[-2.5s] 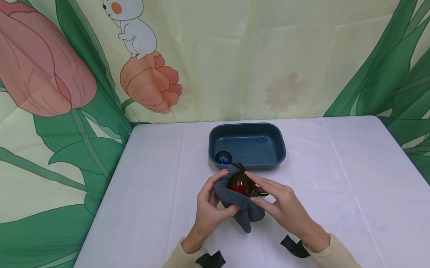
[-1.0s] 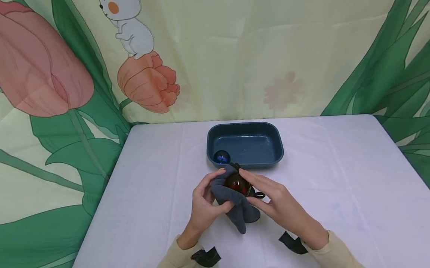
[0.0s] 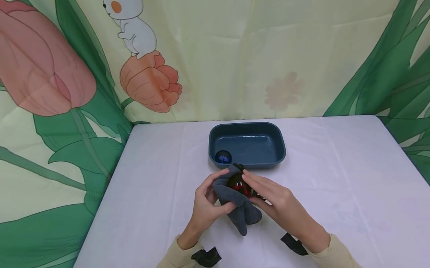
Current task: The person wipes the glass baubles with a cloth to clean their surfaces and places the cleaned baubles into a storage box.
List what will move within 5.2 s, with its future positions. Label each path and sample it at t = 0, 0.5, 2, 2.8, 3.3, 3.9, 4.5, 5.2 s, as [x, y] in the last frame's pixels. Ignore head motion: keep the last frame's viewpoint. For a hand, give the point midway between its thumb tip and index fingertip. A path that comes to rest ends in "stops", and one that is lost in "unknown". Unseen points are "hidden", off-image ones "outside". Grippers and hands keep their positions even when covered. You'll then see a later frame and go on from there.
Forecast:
dark gray cloth: [234, 201] [234, 201] [235, 200] [226, 195] [227, 195] [227, 197] stops
red glass bauble: [239, 185] [239, 186] [238, 185] [246, 166] [245, 154] [246, 154] [247, 155] [265, 157]
left hand: [234, 187] [233, 186] [232, 186] [222, 183] [223, 185] stops
right hand: [249, 191] [247, 191] [245, 190] [251, 169] [249, 156] [248, 153] [247, 155] [263, 153]

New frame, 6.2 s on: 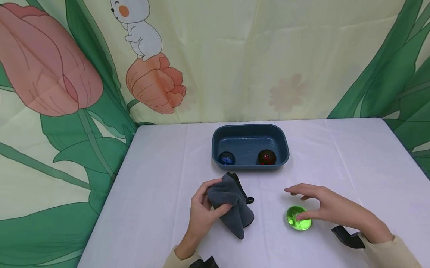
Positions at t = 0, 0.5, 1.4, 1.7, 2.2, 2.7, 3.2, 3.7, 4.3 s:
dark gray cloth: [231, 203] [232, 204] [234, 200] [237, 200] [241, 201] [242, 200] [237, 198] stops
green glass bauble: [299, 218] [298, 217] [275, 195] [264, 190] [255, 189] [250, 185] [243, 182] stops
left hand: [228, 192] [229, 193] [233, 192] [236, 191] [242, 191] [247, 190] [238, 187] stops
right hand: [293, 206] [295, 219] [276, 199] [266, 195] [257, 190] [252, 182] [251, 181] [252, 192] [250, 184]

